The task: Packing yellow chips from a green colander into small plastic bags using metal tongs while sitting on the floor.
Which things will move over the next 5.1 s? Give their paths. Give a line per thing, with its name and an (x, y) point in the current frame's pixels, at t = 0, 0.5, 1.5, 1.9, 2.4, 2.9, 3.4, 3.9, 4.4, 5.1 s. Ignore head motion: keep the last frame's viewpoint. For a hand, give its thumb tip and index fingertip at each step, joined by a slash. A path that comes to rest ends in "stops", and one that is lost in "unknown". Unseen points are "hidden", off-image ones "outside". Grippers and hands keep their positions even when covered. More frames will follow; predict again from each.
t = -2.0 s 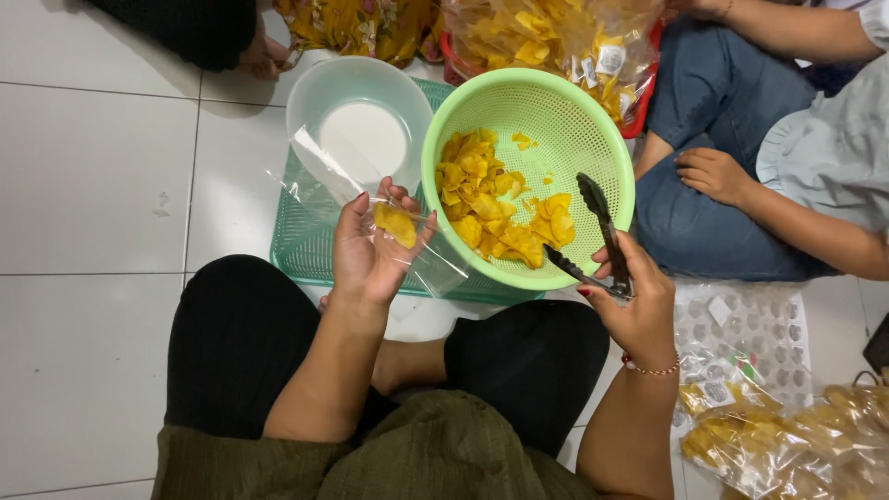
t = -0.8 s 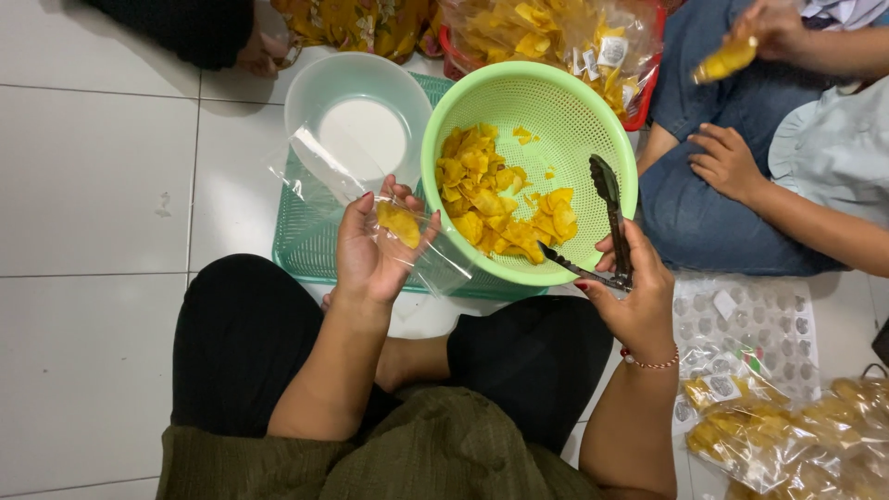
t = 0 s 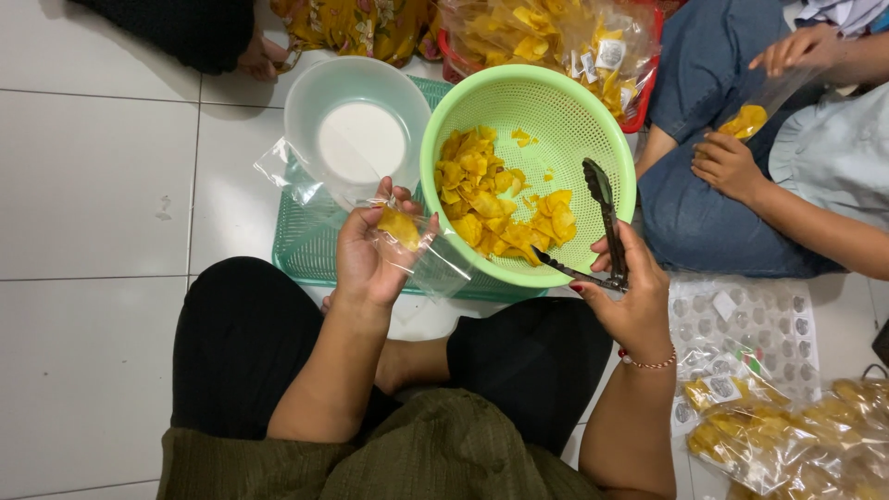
metal tongs: (592, 246) (590, 243) (529, 175) (544, 177) (540, 199) (549, 227) (537, 224) (542, 207) (577, 232) (494, 256)
left hand: (378, 212)/(384, 181) (376, 211)/(382, 180) (368, 210)/(375, 181) (369, 209)/(377, 180) (365, 207)/(372, 181) (353, 204)/(362, 184) (354, 203)/(367, 186) (349, 204)/(362, 186) (356, 208)/(367, 183) (344, 201)/(365, 188)
right hand: (570, 278)/(614, 220) (570, 275)/(614, 217) (543, 191)/(544, 184) (558, 194)/(562, 188) (553, 215)/(565, 202) (570, 246)/(566, 219) (551, 248)/(557, 211) (552, 225)/(562, 211) (592, 257)/(597, 224) (522, 278)/(529, 247)

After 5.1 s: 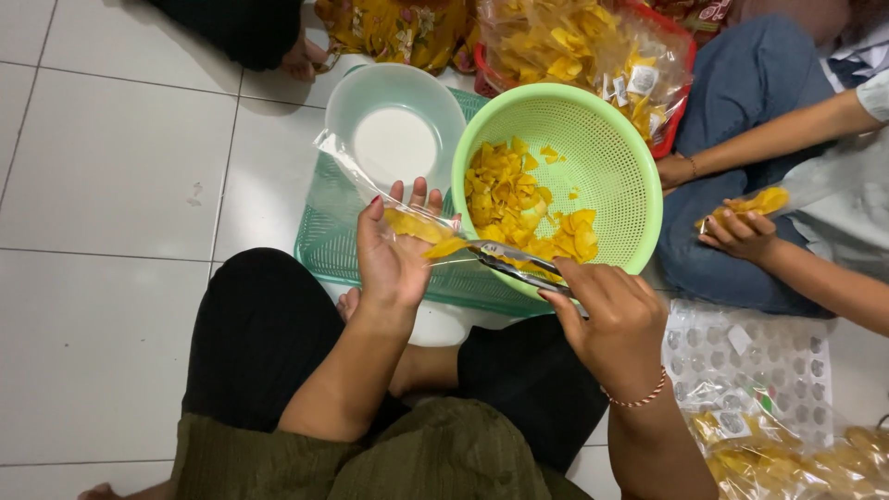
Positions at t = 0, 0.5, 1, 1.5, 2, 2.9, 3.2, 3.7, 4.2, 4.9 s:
metal tongs: (521, 267) (562, 252) (507, 264) (490, 268) (540, 213) (573, 213) (558, 227) (566, 227) (520, 271) (560, 228)
small clear plastic bag with chips: (403, 219) (379, 215) (393, 221) (412, 228) (327, 207) (368, 216) (373, 216) (367, 213) (385, 213) (364, 216)
left hand: (376, 199)/(396, 188) (346, 199)/(360, 183) (372, 210)/(383, 190) (408, 221)/(409, 195) (319, 195)/(317, 173) (360, 202)/(363, 184) (366, 202)/(369, 185) (362, 201)/(363, 182) (382, 207)/(383, 179) (350, 202)/(356, 176)
right hand: (547, 291)/(557, 260) (580, 276)/(598, 251) (532, 288)/(545, 259) (514, 288)/(521, 259) (535, 248)/(567, 216) (589, 234)/(595, 224) (572, 240)/(578, 240) (589, 249)/(587, 241) (545, 299)/(539, 276) (564, 250)/(577, 238)

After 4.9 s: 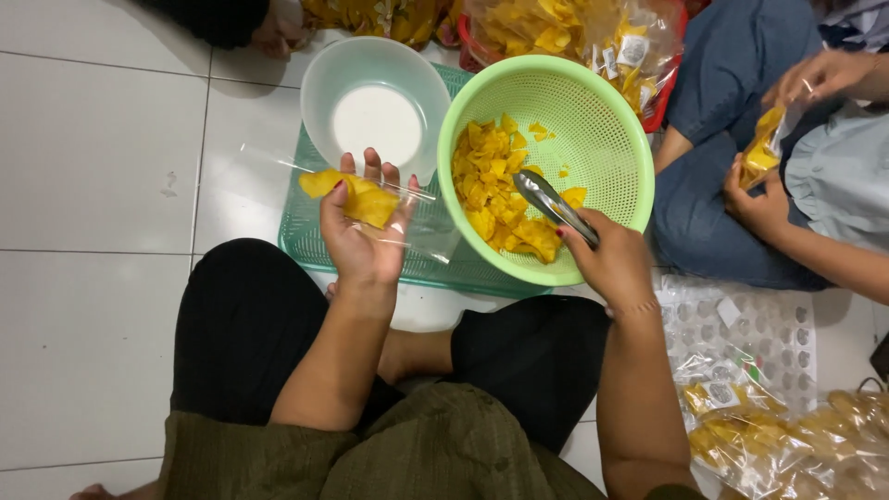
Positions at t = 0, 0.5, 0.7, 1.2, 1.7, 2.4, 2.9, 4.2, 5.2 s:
metal tongs: (556, 208) (554, 190) (577, 207) (523, 252) (497, 254) (549, 207) (566, 209) (499, 248) (597, 242)
small clear plastic bag with chips: (353, 199) (368, 202) (370, 202) (392, 207) (422, 212) (363, 194) (371, 193) (422, 208) (372, 153)
left hand: (337, 185)/(343, 157) (353, 186)/(360, 161) (356, 183)/(363, 161) (372, 184)/(389, 169) (430, 208)/(437, 177) (356, 184)/(361, 158) (367, 185)/(374, 160) (452, 216)/(461, 192) (329, 116)/(413, 141)
right hand: (560, 231)/(574, 218) (562, 210)/(573, 203) (587, 230)/(591, 212) (534, 277)/(545, 241) (520, 275)/(527, 244) (563, 232)/(573, 217) (575, 231)/(583, 219) (521, 273)/(529, 242) (591, 281)/(612, 243)

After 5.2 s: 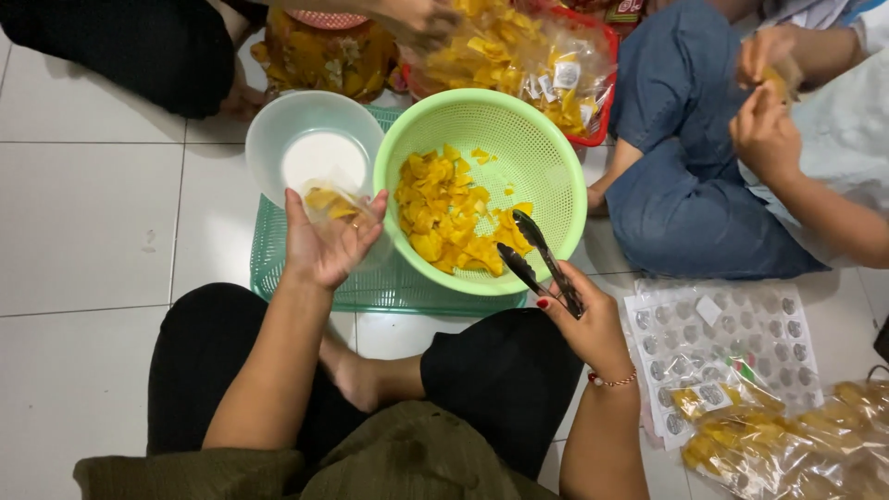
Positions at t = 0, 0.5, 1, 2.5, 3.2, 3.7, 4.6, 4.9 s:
metal tongs: (539, 264) (541, 264) (534, 267) (480, 208) (477, 212) (438, 272) (500, 269) (541, 267)
small clear plastic bag with chips: (333, 211) (322, 213) (332, 208) (354, 225) (358, 221) (359, 219) (310, 192) (283, 102)
left hand: (281, 185)/(360, 196) (272, 210)/(351, 210) (355, 260)/(370, 264) (404, 325)/(407, 331) (383, 286)/(381, 296) (383, 284)/(384, 297) (318, 197)/(307, 207) (233, 67)/(237, 66)
right hand: (538, 301)/(554, 263) (540, 303)/(554, 264) (534, 305)/(550, 264) (487, 228)/(501, 221) (494, 227)/(498, 216) (465, 289)/(459, 261) (498, 301)/(517, 260) (533, 304)/(553, 265)

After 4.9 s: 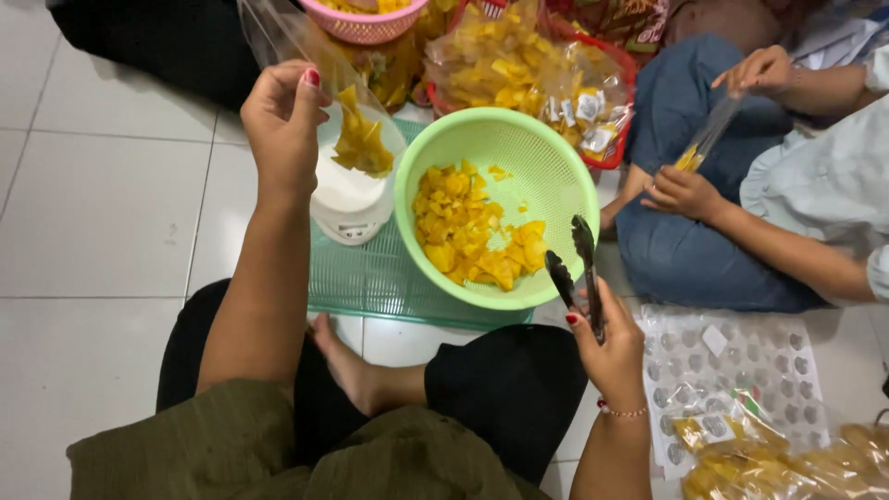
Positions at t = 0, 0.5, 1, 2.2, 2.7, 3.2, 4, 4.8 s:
metal tongs: (578, 281) (591, 275) (582, 262) (619, 144) hidden hidden (653, 268) (578, 305)
small clear plastic bag with chips: (340, 111) (348, 179) (458, 235) hidden hidden hidden hidden hidden
empty clear plastic bag: hidden hidden hidden hidden hidden hidden (608, 305) (447, 228)
left hand: (314, 78)/(317, 78) (367, 209)/(372, 194) (488, 226)/(483, 229) (480, 281)/(481, 276) (478, 279)/(479, 270) (471, 304)/(477, 293) (520, 361)/(527, 359) (462, 261)/(489, 255)
right hand: (568, 316)/(590, 280) (596, 314)/(590, 290) (529, 324)/(551, 271) (598, 171)/(592, 166) (595, 213)/(595, 200) (581, 286)/(574, 291) (615, 296)/(612, 291) (543, 352)/(536, 336)

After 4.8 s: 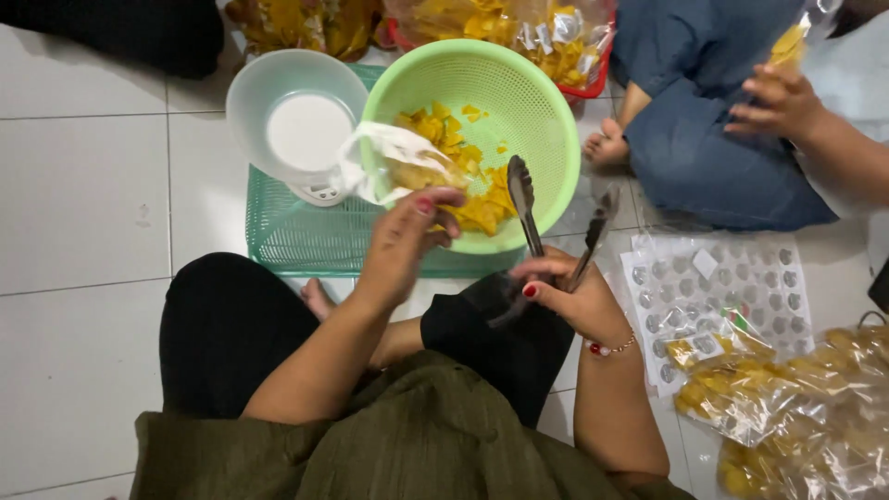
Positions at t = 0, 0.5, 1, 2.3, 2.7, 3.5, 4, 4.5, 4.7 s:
metal tongs: (558, 236) (560, 233) (556, 236) (538, 234) (531, 231) (511, 237) (515, 232) (694, 303) (617, 249)
empty clear plastic bag: (403, 164) (432, 211) (427, 212) (425, 246) (436, 261) (411, 206) (403, 198) (370, 176) (360, 171)
empty clear plastic bag: (503, 297) (488, 291) (483, 295) (483, 303) (485, 305) (467, 302) (461, 303) (472, 296) (472, 296)
left hand: (423, 199)/(454, 190) (470, 266)/(475, 265) (473, 269)/(478, 260) (461, 269)/(481, 224) (472, 282)/(491, 237) (405, 226)/(410, 173) (412, 208)/(427, 155) (354, 191)/(347, 133) (340, 185)/(331, 129)
right hand: (524, 290)/(516, 274) (511, 274)/(503, 279) (495, 280)/(495, 278) (487, 270)/(492, 278) (477, 278)/(488, 275) (473, 276)/(477, 285) (467, 290)/(474, 285) (664, 370)/(617, 313) (588, 310)/(554, 280)

